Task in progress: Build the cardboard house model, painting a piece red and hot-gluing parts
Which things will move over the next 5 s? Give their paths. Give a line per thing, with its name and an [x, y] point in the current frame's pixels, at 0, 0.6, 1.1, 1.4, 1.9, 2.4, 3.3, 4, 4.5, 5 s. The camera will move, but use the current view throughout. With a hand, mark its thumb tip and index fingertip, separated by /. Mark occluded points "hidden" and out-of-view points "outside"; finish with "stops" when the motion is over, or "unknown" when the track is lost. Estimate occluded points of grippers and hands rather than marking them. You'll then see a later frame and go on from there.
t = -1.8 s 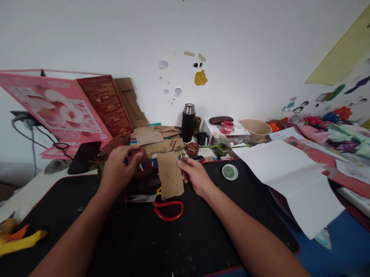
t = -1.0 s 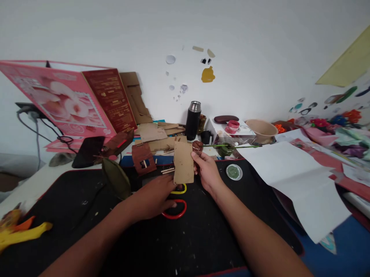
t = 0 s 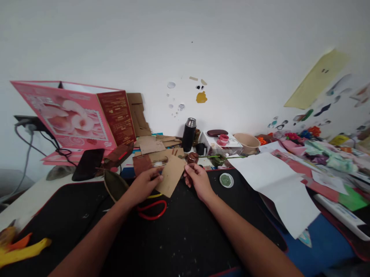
rectangular plain cardboard piece: [171, 175] [190, 191] [186, 192] stops
left hand: [168, 176]/[170, 171] [182, 206]/[184, 182] [176, 204]/[181, 186] stops
right hand: [186, 165]/[185, 169] [197, 179]/[201, 185] [202, 186]/[201, 188] [196, 195]/[195, 196] [207, 190]/[206, 190] [201, 193]/[201, 191] [205, 193]/[203, 192] [204, 192]/[202, 191] [202, 188]/[202, 189] [200, 187]/[202, 197]

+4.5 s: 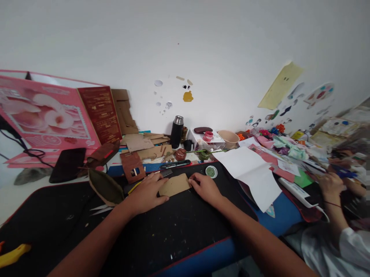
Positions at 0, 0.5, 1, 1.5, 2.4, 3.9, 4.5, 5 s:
green paintbrush: hidden hidden [203, 156] [204, 146] [204, 137] [205, 141] stops
left hand: [166, 197]/[170, 181] [167, 197]/[170, 180] [163, 197]/[167, 180] stops
right hand: [190, 180]/[190, 181] [188, 179]/[190, 187] [194, 156]/[194, 158] [188, 146]/[186, 152] [190, 141]/[189, 148] [191, 146]/[190, 150] [198, 145]/[196, 150] [206, 137]/[207, 136]

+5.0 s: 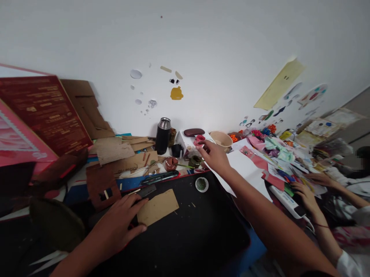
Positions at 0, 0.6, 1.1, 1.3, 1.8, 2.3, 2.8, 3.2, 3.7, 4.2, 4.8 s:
red paint jar: [199, 141] [199, 140] [198, 140] [198, 139] [172, 164] [151, 203] [149, 205] [148, 205] [153, 209] stops
left hand: [142, 224]/[147, 201] [141, 224]/[148, 201] [142, 224]/[148, 201] [141, 224]/[149, 201] [142, 223]/[148, 200] [147, 217]/[150, 193] [148, 214]/[152, 196] [145, 210]/[150, 194] [151, 220]/[155, 200] [151, 217]/[156, 197] [151, 214]/[155, 196]
right hand: [197, 147]/[198, 144] [196, 145]/[203, 129] [196, 142]/[201, 129] [196, 142]/[200, 129] [170, 172]/[168, 147] [150, 218]/[144, 187] [148, 222]/[144, 188] [153, 218]/[148, 193] [152, 225]/[150, 202] [154, 222]/[152, 199] [155, 218]/[151, 198]

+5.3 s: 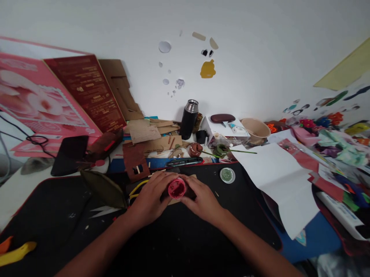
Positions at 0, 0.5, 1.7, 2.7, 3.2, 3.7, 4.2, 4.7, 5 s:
green paintbrush: [230, 150] [230, 150] [239, 148] [246, 150] [245, 152] [245, 154] stops
right hand: [179, 197]/[176, 177] [177, 196]/[176, 177] [237, 141]/[231, 146] [248, 144]/[241, 154] unknown

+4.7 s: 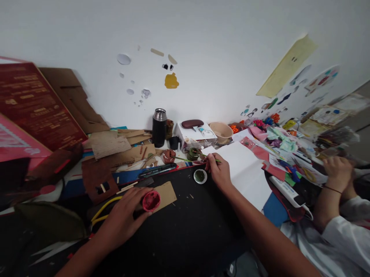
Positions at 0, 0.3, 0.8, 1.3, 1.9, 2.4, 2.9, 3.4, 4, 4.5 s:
green paintbrush: [208, 158] [208, 157] [209, 158] [208, 160] [209, 161] [217, 154] [189, 116] [172, 118] stops
right hand: [209, 153]/[206, 162] [210, 153]/[207, 161] [210, 154]/[207, 163] [209, 156]/[206, 165] [210, 156]/[207, 166] [221, 148]/[215, 158] [195, 102]/[188, 114] [168, 113]/[172, 123] [167, 122]/[167, 124] [168, 115]/[170, 122]

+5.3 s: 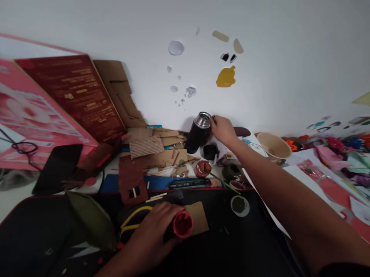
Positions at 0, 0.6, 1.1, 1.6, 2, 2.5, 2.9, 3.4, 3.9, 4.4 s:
left hand: [174, 233]/[186, 211] [180, 237]/[186, 213] [180, 238]/[186, 215] [180, 238]/[186, 213] [179, 237]/[186, 213] [177, 236]/[185, 211] [176, 234]/[185, 210] [174, 230]/[184, 211] stops

